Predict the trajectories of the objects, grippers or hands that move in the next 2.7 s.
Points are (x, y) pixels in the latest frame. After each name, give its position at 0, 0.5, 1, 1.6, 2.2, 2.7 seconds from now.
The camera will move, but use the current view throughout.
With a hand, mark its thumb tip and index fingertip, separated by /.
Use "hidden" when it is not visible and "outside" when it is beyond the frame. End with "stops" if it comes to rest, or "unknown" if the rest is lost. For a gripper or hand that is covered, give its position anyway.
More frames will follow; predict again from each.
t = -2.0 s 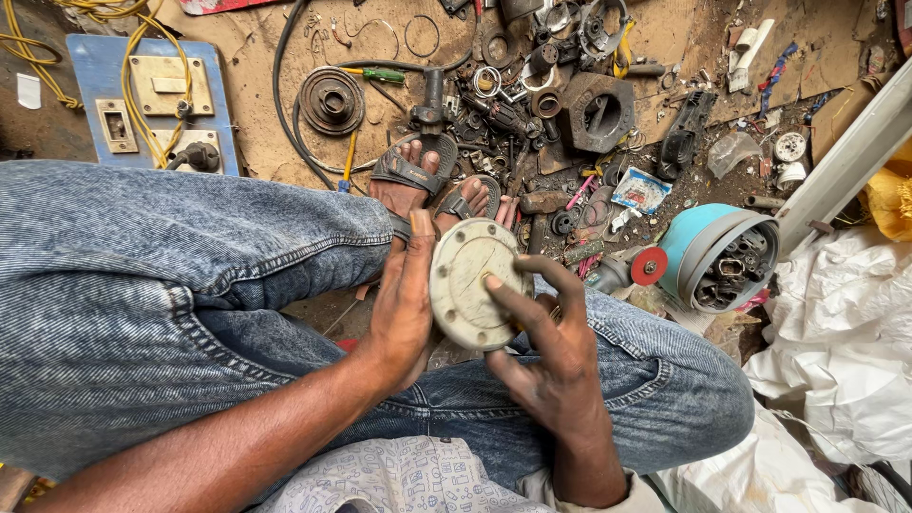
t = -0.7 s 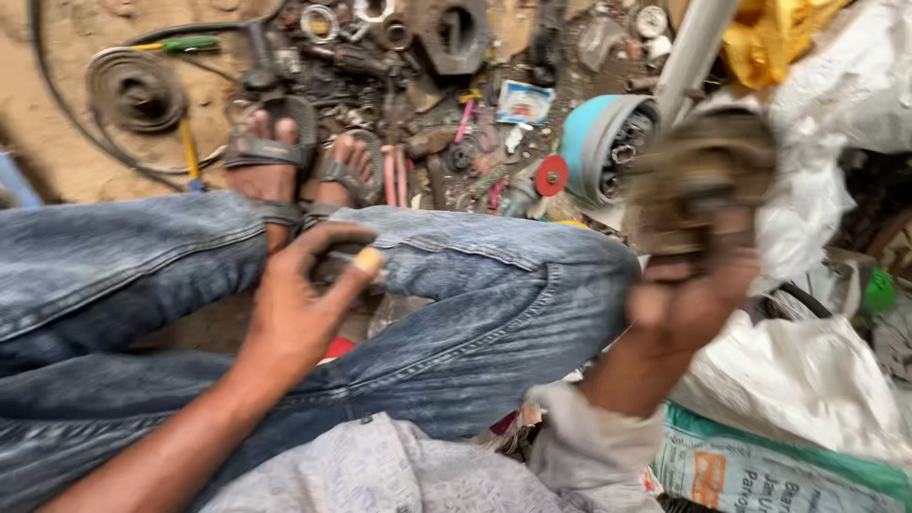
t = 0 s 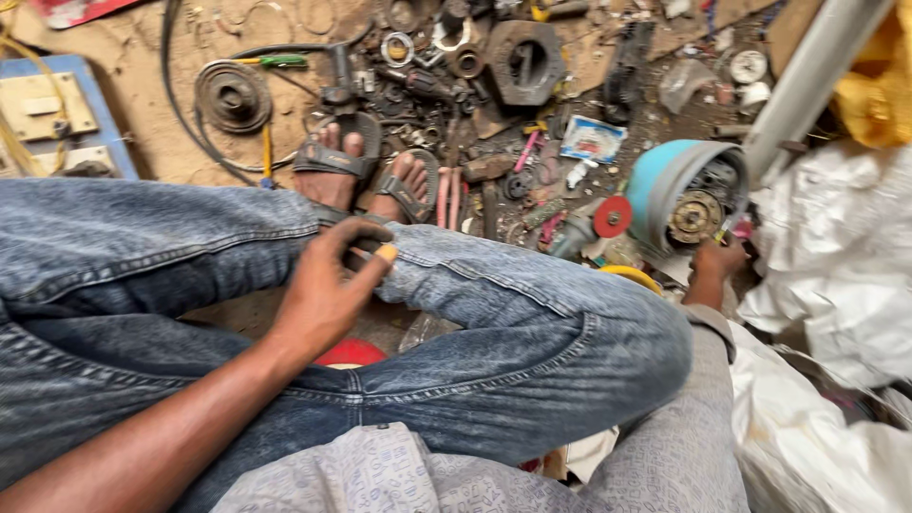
dark cylindrical gear shaft: (339, 77) (339, 77) (339, 77) (308, 44) (282, 46) (293, 79)
left hand: (389, 256)/(385, 241) (400, 269)/(399, 251) (395, 267)/(394, 252) (377, 245)/(378, 236) (388, 247)/(388, 235) (405, 268)/(397, 250)
right hand: (701, 224)/(715, 226) (785, 79)/(791, 74) outside (347, 79)/(332, 54) (324, 48)/(315, 37) outside

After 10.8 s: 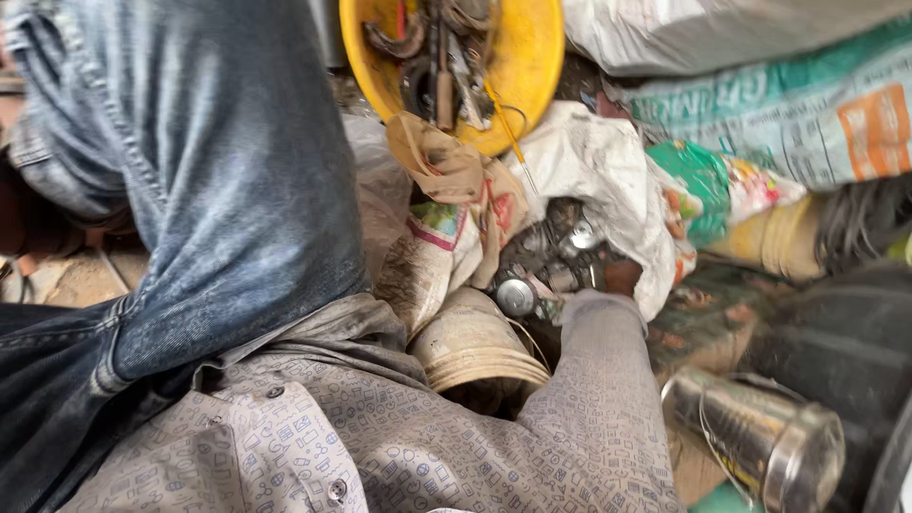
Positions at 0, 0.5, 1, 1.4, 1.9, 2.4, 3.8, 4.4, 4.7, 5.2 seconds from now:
metal bracket with curved clamp: hidden hidden hidden (624, 253) (411, 71) outside outside outside outside outside
yellow-handled screwdriver: hidden hidden hidden hidden (425, 171) outside hidden outside stops
right hand: (605, 244)/(619, 233) (607, 239)/(617, 233) (603, 254)/(604, 255) (638, 249)/(628, 234) (482, 95)/(441, 38) outside outside outside outside outside

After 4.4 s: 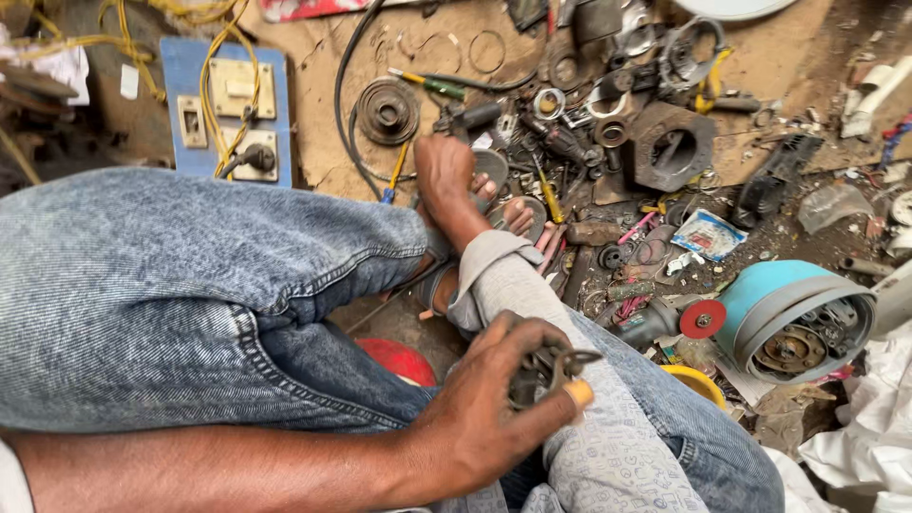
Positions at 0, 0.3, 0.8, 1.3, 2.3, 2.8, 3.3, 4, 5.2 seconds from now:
metal bracket with curved clamp: (542, 375) (544, 384) (519, 382) (526, 417) (538, 425) (538, 437) (531, 400) (520, 417) (538, 453)
L-shaped hex key: hidden hidden hidden (636, 409) (577, 392) (591, 402) (619, 393) (605, 422) (565, 430)
left hand: (576, 400)/(558, 356) (584, 412)/(561, 353) (521, 341)/(524, 329) (545, 374)/(542, 355) (542, 403)/(551, 375) (539, 402)/(550, 394) (567, 396)/(552, 347) (541, 367)/(531, 370) (550, 406)/(520, 394)
right hand: (432, 160)/(429, 169) (427, 164)/(435, 160) (553, 144)/(556, 137) (651, 420)/(629, 400) (591, 404)/(583, 391) (596, 396)/(597, 384) (644, 410)/(620, 398) (654, 447)/(684, 442) (567, 440)/(589, 448)

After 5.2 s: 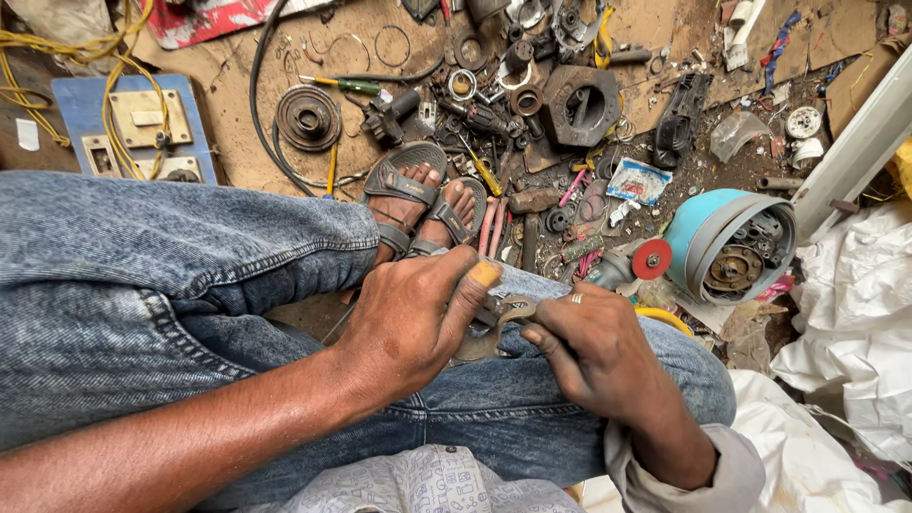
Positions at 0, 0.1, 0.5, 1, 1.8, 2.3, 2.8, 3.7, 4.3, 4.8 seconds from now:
metal bracket with curved clamp: (492, 325) (489, 326) (460, 339) (467, 335) (458, 337) (462, 344) (462, 330) (426, 281) (441, 278) (463, 261)
L-shaped hex key: (524, 322) (522, 325) (498, 329) (501, 327) (525, 329) (546, 331) (545, 329) (513, 263) (525, 272) (551, 263)
pink-handled pliers: (492, 228) (492, 228) (492, 228) (492, 228) (492, 228) (492, 228) (492, 228) (492, 228) (562, 230) (749, 359)
left hand: (493, 274)/(471, 280) (482, 267)/(466, 281) (466, 277)/(451, 310) (464, 277)/(459, 313) (500, 314)/(499, 320) (496, 308)/(497, 324) (484, 277)/(482, 326) (422, 222)/(436, 270) (444, 217)/(456, 249) (473, 202)/(479, 236)
right hand: (527, 332)/(547, 333) (525, 332)/(539, 330) (505, 339)/(519, 331) (505, 335)/(516, 314) (511, 327)/(526, 311) (516, 382)/(562, 298) (608, 310)/(588, 225) (597, 223)/(593, 210) (553, 230)/(544, 221) (741, 373)/(715, 316)

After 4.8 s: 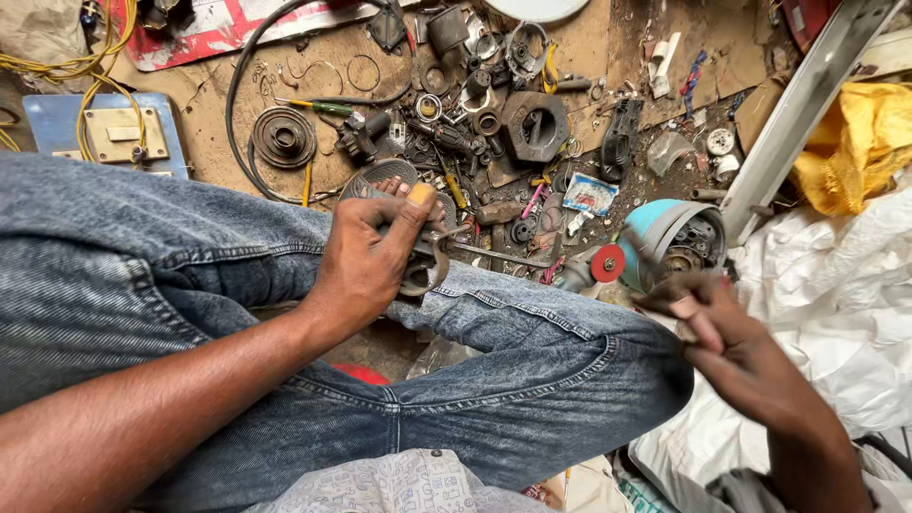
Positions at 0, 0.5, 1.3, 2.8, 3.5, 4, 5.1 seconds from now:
metal bracket with curved clamp: (422, 259) (419, 262) (423, 267) (417, 283) (415, 287) (413, 268) (447, 307)
L-shaped hex key: (506, 256) (506, 268) (499, 269) (490, 259) (513, 283) (515, 301) (506, 340)
pink-handled pliers: (681, 302) (614, 316) (587, 317) (561, 288) (590, 324) (654, 432) (560, 412)
left hand: (428, 200)/(436, 235) (429, 205)/(437, 234) (428, 219)/(431, 244) (424, 222)/(401, 189) (463, 262)/(454, 271) (446, 275)/(446, 261) (470, 305)/(440, 294)
right hand: (683, 348)/(656, 299) (662, 372)/(618, 321) (642, 364)/(622, 325) (632, 306)/(635, 269) (658, 362)/(642, 301) (657, 462)/(633, 412) (589, 452)/(574, 409)

